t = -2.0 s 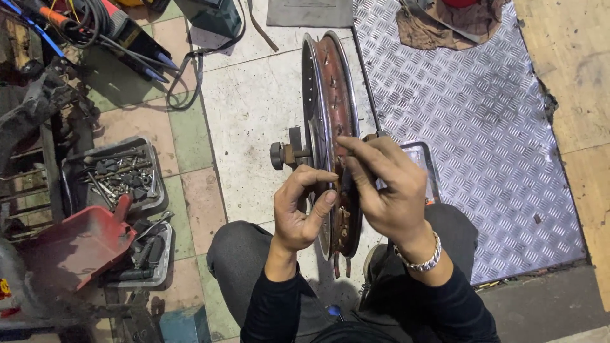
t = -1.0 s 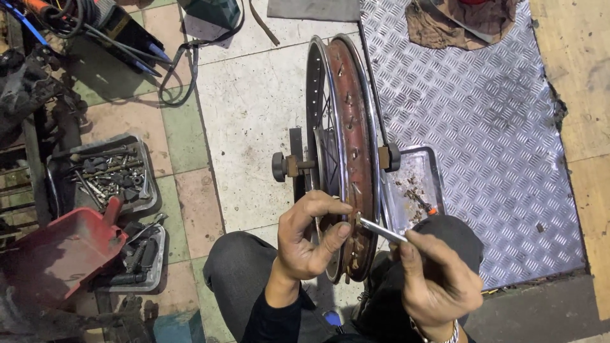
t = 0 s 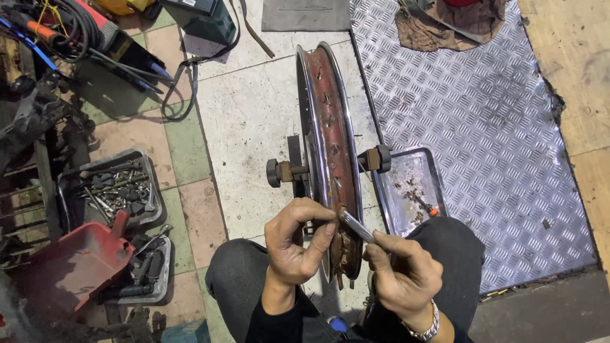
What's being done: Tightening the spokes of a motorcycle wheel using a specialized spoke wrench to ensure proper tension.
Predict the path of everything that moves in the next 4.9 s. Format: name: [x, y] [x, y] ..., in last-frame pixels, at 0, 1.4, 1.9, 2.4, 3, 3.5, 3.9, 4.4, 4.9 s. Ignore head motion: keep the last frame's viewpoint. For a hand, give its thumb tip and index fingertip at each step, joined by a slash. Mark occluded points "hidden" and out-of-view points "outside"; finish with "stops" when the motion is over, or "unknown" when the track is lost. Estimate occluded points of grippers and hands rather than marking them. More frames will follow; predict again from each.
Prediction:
motorcycle wheel with rusty chrome rim: [331, 160] [329, 168] [332, 171] [330, 170] [323, 178] [319, 191] [325, 195] [325, 189] [324, 187]
flat silver spoke wrench: [358, 228] [356, 206] [360, 216] [350, 206] [324, 225] [301, 242] [327, 262] [347, 261] [370, 237]
left hand: [332, 223]/[330, 217] [323, 222]/[322, 200] [328, 223]/[326, 202] [326, 221]/[323, 200] [342, 258]/[336, 218] [334, 264]/[336, 236] [330, 263]/[328, 224] [335, 268]/[327, 212] [333, 264]/[324, 211]
right hand: [371, 247]/[380, 238] [374, 194]/[368, 187] [388, 210]/[380, 210] [363, 178]/[358, 179] [308, 226]/[313, 190] [294, 282]/[280, 238] [313, 299]/[295, 275] [359, 334]/[337, 290] [389, 254]/[396, 241]

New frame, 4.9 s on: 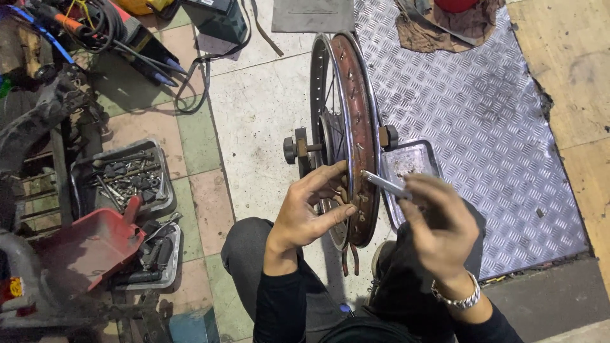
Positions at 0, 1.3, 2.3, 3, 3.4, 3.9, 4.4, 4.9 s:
motorcycle wheel with rusty chrome rim: [346, 141] [347, 143] [345, 142] [347, 139] [345, 137] [338, 126] [338, 123] [364, 136]
flat silver spoke wrench: [386, 185] [361, 189] [380, 161] [366, 153] [380, 157] [371, 158] [359, 159] [366, 175]
left hand: [354, 210]/[346, 163] [339, 201]/[348, 160] [354, 206]/[346, 161] [356, 207]/[349, 162] [357, 205]/[349, 162] [353, 200]/[348, 159] [349, 186]/[339, 145] [376, 155]/[378, 152]
right hand: [404, 199]/[410, 186] [348, 225]/[341, 211] [392, 144]/[404, 134] [366, 150]/[367, 130] [383, 155]/[395, 135] [372, 156]/[381, 136] [368, 168]/[359, 147] [380, 190]/[398, 154]

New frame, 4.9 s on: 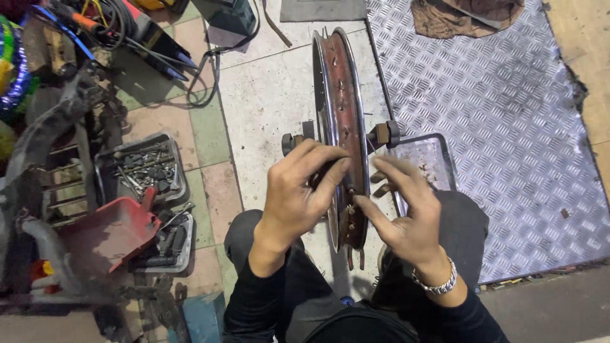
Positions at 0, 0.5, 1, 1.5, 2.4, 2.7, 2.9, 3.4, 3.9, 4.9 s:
motorcycle wheel with rusty chrome rim: [342, 139] [349, 140] [345, 140] [337, 140] [354, 137] [354, 136] [350, 135] [356, 136] [356, 130] [349, 109]
flat silver spoke wrench: [343, 178] [349, 196] [356, 209] [370, 201] [370, 169] [367, 171] [365, 172] [361, 175] [354, 137] [333, 84]
left hand: [348, 160]/[352, 157] [332, 211]/[332, 199] [355, 234]/[352, 228] [378, 227]/[388, 209] [365, 158]/[374, 154] [395, 158]/[406, 153] [373, 157]/[378, 152] [349, 156]/[353, 154] [347, 106]/[348, 101] [322, 55]/[322, 52]
right hand: [358, 193]/[375, 158] [362, 214]/[355, 182] [364, 215]/[359, 181] [369, 197]/[356, 178] [359, 207]/[350, 176] [361, 207]/[349, 184] [359, 209]/[347, 184] [361, 203]/[357, 172] [357, 157]/[352, 144] [344, 110]/[344, 101]

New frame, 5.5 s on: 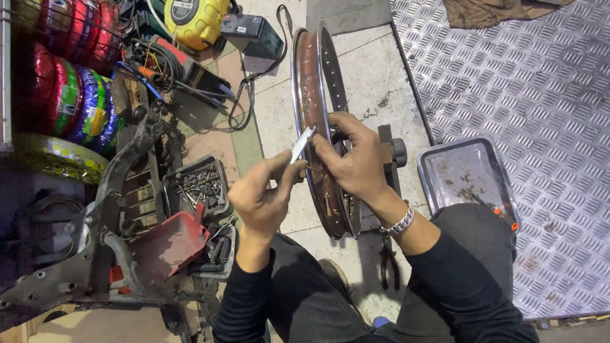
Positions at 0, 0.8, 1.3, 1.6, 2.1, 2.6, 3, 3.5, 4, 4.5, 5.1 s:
motorcycle wheel with rusty chrome rim: [326, 133] [328, 134] [328, 137] [327, 139] [327, 139] [329, 144] [327, 141] [329, 140] [326, 143] [328, 148] [327, 155]
flat silver spoke wrench: [301, 145] [304, 142] [312, 136] hidden hidden hidden hidden hidden hidden hidden hidden
left hand: [299, 161]/[292, 157] [285, 135]/[286, 147] [306, 141]/[313, 126] [296, 130]/[314, 123] [293, 129]/[312, 118] [290, 127]/[309, 128] [294, 139]/[316, 123] [315, 132]/[294, 120] [303, 131]/[310, 125] [310, 147]/[310, 136] [316, 167]/[301, 178]
right hand: [317, 136]/[318, 125] [324, 155]/[332, 120] [319, 161]/[319, 131] [325, 161]/[319, 134] [330, 166]/[322, 133] [321, 170]/[314, 138] [324, 168]/[325, 128] [321, 167]/[320, 126] [323, 169]/[315, 138] [327, 183]/[322, 145] [333, 211]/[323, 163]

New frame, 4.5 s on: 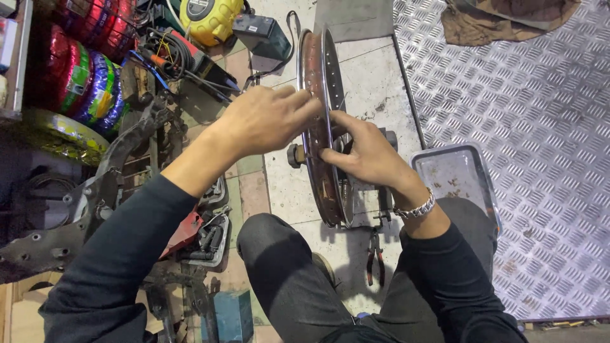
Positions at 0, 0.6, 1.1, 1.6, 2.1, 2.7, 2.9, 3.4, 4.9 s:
motorcycle wheel with rusty chrome rim: [325, 129] [324, 134] [325, 152] [325, 148] [325, 148] [325, 148] [324, 143] [328, 144] [334, 149]
flat silver spoke wrench: hidden hidden hidden [274, 217] [266, 218] [325, 228] [347, 207] [323, 196] [299, 203]
left hand: [310, 118]/[310, 111] [314, 136]/[299, 148] [327, 208]/[323, 204] [275, 218]/[280, 192] [274, 221]/[275, 201] [310, 236]/[318, 227] [302, 214]/[298, 204] [314, 206]/[300, 185] [316, 225]/[312, 189]
right hand: [322, 151]/[320, 119] [325, 175]/[320, 134] [323, 223]/[314, 173] [346, 220]/[353, 197] [327, 218]/[348, 191] [326, 233]/[329, 223] [347, 215]/[346, 198] [330, 206]/[330, 196] [291, 236]/[284, 220]

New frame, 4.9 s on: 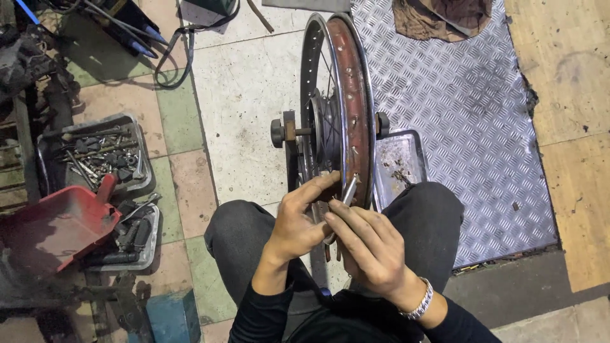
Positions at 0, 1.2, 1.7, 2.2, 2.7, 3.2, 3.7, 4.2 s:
flat silver spoke wrench: [350, 193] [369, 192] [375, 176] [371, 171] [376, 183] [365, 186] [352, 189] [375, 207]
left hand: [343, 215]/[336, 174] [348, 213]/[338, 176] [347, 212]/[338, 179] [348, 213]/[339, 180] [347, 214]/[337, 181] [351, 214]/[345, 190] [346, 209]/[337, 176] [353, 194]/[344, 169]
right hand: [341, 232]/[330, 214] [380, 208]/[391, 204] [393, 174]/[401, 168] [381, 171]/[389, 158] [387, 194]/[401, 186] [332, 175]/[319, 166] [348, 222]/[346, 211] [374, 226]/[385, 195]

